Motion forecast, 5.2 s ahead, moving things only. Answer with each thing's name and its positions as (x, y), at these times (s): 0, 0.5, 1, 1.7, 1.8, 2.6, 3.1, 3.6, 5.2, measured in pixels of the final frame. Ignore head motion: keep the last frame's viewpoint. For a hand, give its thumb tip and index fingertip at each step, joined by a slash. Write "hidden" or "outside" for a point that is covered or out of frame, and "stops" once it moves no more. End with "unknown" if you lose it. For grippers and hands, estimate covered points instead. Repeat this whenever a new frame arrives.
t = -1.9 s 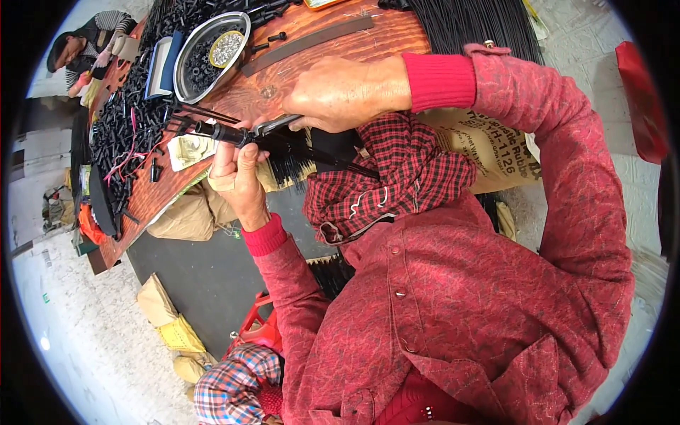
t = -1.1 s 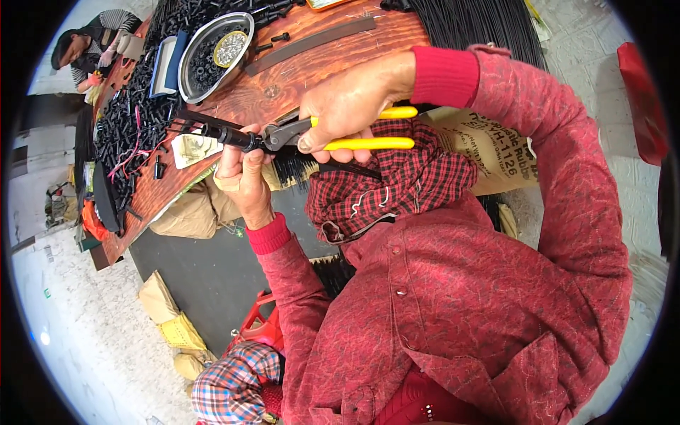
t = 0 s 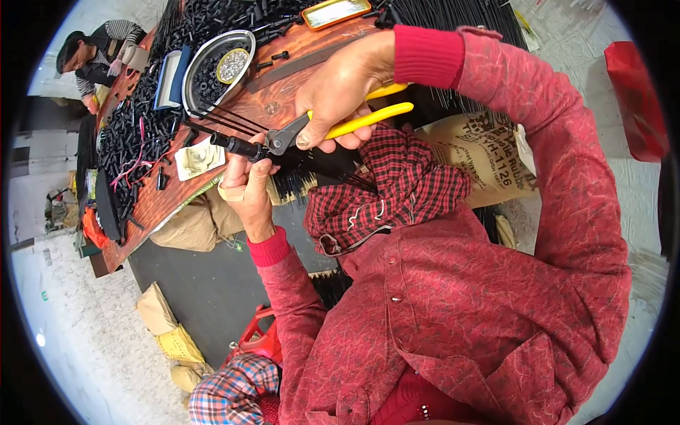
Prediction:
yellow-handled pliers: (331, 121) (341, 120) (333, 153) (341, 147) (342, 146) (341, 131) (342, 136) (327, 135) (335, 70)
bundle of black umbrella ribs: (294, 159) (297, 160) (281, 167) (288, 171) (288, 171) (293, 164) (294, 165) (296, 164) (272, 207)
left hand: (265, 156)/(253, 136) (274, 155)/(258, 135) (263, 160)/(249, 143) (268, 171)/(258, 149) (270, 172)/(262, 150) (270, 166)/(260, 141) (268, 163)/(261, 143) (258, 158)/(252, 137) (171, 297)/(172, 286)
right hand: (300, 147)/(334, 146) (307, 146)/(340, 147) (300, 168)/(331, 167) (307, 166)/(339, 167) (311, 166)/(342, 166) (309, 155)/(342, 152) (306, 157)/(338, 158) (297, 147)/(323, 153) (344, 187)/(326, 168)

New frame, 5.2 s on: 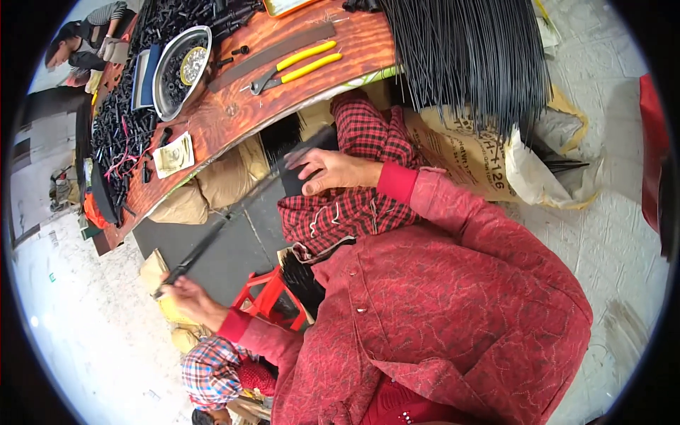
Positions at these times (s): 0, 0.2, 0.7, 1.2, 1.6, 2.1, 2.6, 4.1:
bundle of black umbrella ribs: (250, 197) (317, 172) (352, 151) (284, 150) (234, 180) (207, 202) (183, 232) (210, 232)
left hand: (159, 288)/(160, 277) (227, 232)/(232, 224) (343, 169)/(350, 165) (311, 191)/(315, 186) (195, 209)/(177, 171) (171, 204)/(153, 190) (153, 218)/(139, 209) (207, 239)/(158, 222)
right hand: (307, 192)/(295, 166) (318, 192)/(301, 186) (258, 188)/(312, 211) (228, 181)/(280, 203) (222, 182)/(226, 168) (229, 209)/(217, 167) (188, 230)/(141, 212) (211, 232)/(198, 195)

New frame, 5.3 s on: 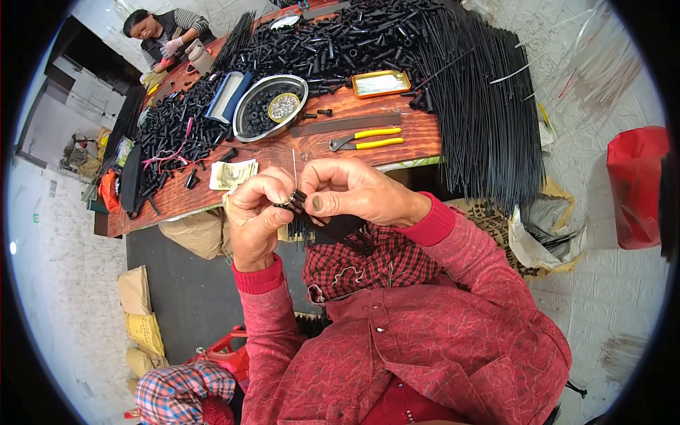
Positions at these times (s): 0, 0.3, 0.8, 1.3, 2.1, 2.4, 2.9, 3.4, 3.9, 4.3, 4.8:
bundle of black umbrella ribs: (317, 217) (314, 219) (314, 216) (314, 204) (325, 223) (323, 224) (330, 227) (338, 200) (357, 185) (337, 171) (314, 195)
small black plastic notch cap: hidden hidden hidden hidden hidden hidden hidden hidden hidden (250, 107) (273, 154)
left hand: (294, 217)/(280, 201) (286, 223)/(275, 208) (284, 215)/(274, 201) (294, 202)/(269, 183) (309, 243)/(281, 225) (302, 235)/(274, 214) (294, 250)/(270, 233) (286, 164)/(287, 158) (255, 114)/(253, 106) (248, 111)/(250, 104) (254, 156)/(270, 140)
right hand: (310, 204)/(312, 203) (308, 203)/(311, 208) (308, 201)/(307, 202) (303, 206)/(300, 198) (318, 245)/(319, 229) (315, 239)/(316, 224) (312, 252)/(309, 225) (331, 222)/(322, 205) (350, 201)/(357, 190) (337, 182)/(335, 174) (305, 188)/(299, 179)

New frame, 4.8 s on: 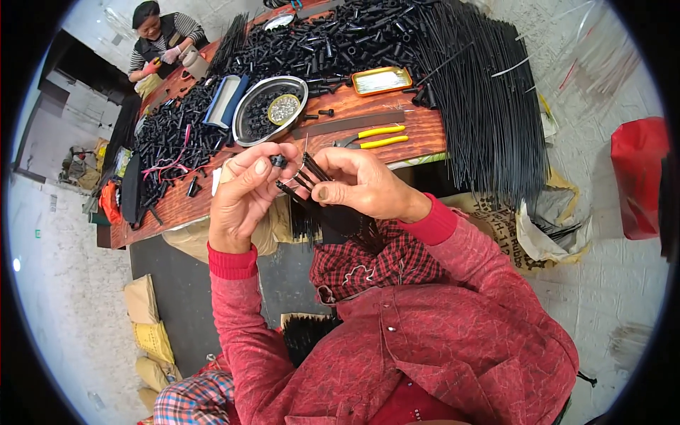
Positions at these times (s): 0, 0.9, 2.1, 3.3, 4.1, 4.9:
small black plastic notch cap: (278, 161) (268, 156) (273, 160) (274, 173) (278, 180) (277, 179)
left hand: (259, 165)/(275, 146) (251, 159)/(262, 136) (257, 166)/(266, 141) (253, 170)/(268, 136) (259, 174)/(269, 157) (257, 179)/(262, 155)

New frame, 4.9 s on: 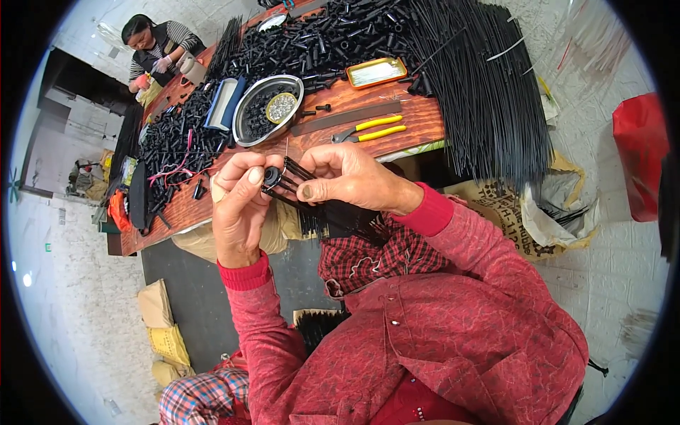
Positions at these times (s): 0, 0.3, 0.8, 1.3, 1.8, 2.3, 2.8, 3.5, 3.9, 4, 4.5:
small black plastic notch cap: (272, 176) (268, 175) (271, 160) (271, 170) (272, 168) (268, 168) (267, 169) (270, 191) (261, 178) (260, 170) (253, 178)
left hand: (253, 177)/(256, 154) (261, 201)/(255, 154) (275, 177)/(259, 146) (274, 188)/(253, 163) (273, 184)/(264, 143) (274, 189)/(267, 154) (270, 187)/(265, 155) (272, 209)/(265, 172) (263, 188)/(257, 160) (259, 177)/(255, 150) (264, 188)/(248, 161)
right hand: (301, 194)/(294, 185) (297, 194)/(291, 186) (298, 178)/(292, 174) (295, 184)/(298, 183) (300, 191)/(296, 188) (297, 191)/(297, 185) (302, 174)/(298, 175) (293, 196)/(299, 199) (286, 197)/(295, 194) (286, 187)/(295, 181) (279, 196)/(290, 189)

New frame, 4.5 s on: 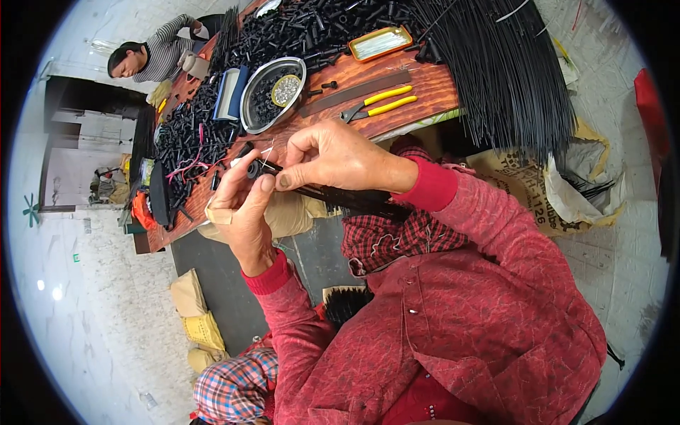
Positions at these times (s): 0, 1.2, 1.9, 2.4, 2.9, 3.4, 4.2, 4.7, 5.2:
yellow-handled pliers: (377, 104) (377, 104) (377, 104) (377, 104) (377, 104) (377, 104) (377, 104) (374, 114) (350, 123)
bundle of black umbrella ribs: (329, 194) (313, 202) (317, 203) (320, 204) (324, 203) (318, 184) (331, 200) (333, 208) (312, 190)
small black plastic notch cap: (255, 169) (242, 186) (245, 190) (249, 192) (255, 186) (270, 153) (255, 187) (261, 183) (269, 156)
left hand: (267, 178)/(248, 152) (249, 200)/(240, 160) (251, 206)/(251, 172) (256, 207)/(258, 177) (272, 199)/(261, 173) (286, 157)/(271, 140) (280, 183)/(264, 165) (254, 195)/(272, 162) (273, 159)/(277, 118)
right hand: (281, 184)/(294, 175) (294, 193)/(309, 187) (292, 190)/(313, 192) (296, 192)/(310, 193) (289, 186)/(300, 183) (295, 155)/(272, 126) (308, 177)/(314, 180) (388, 125)/(384, 110) (362, 127)/(382, 138)

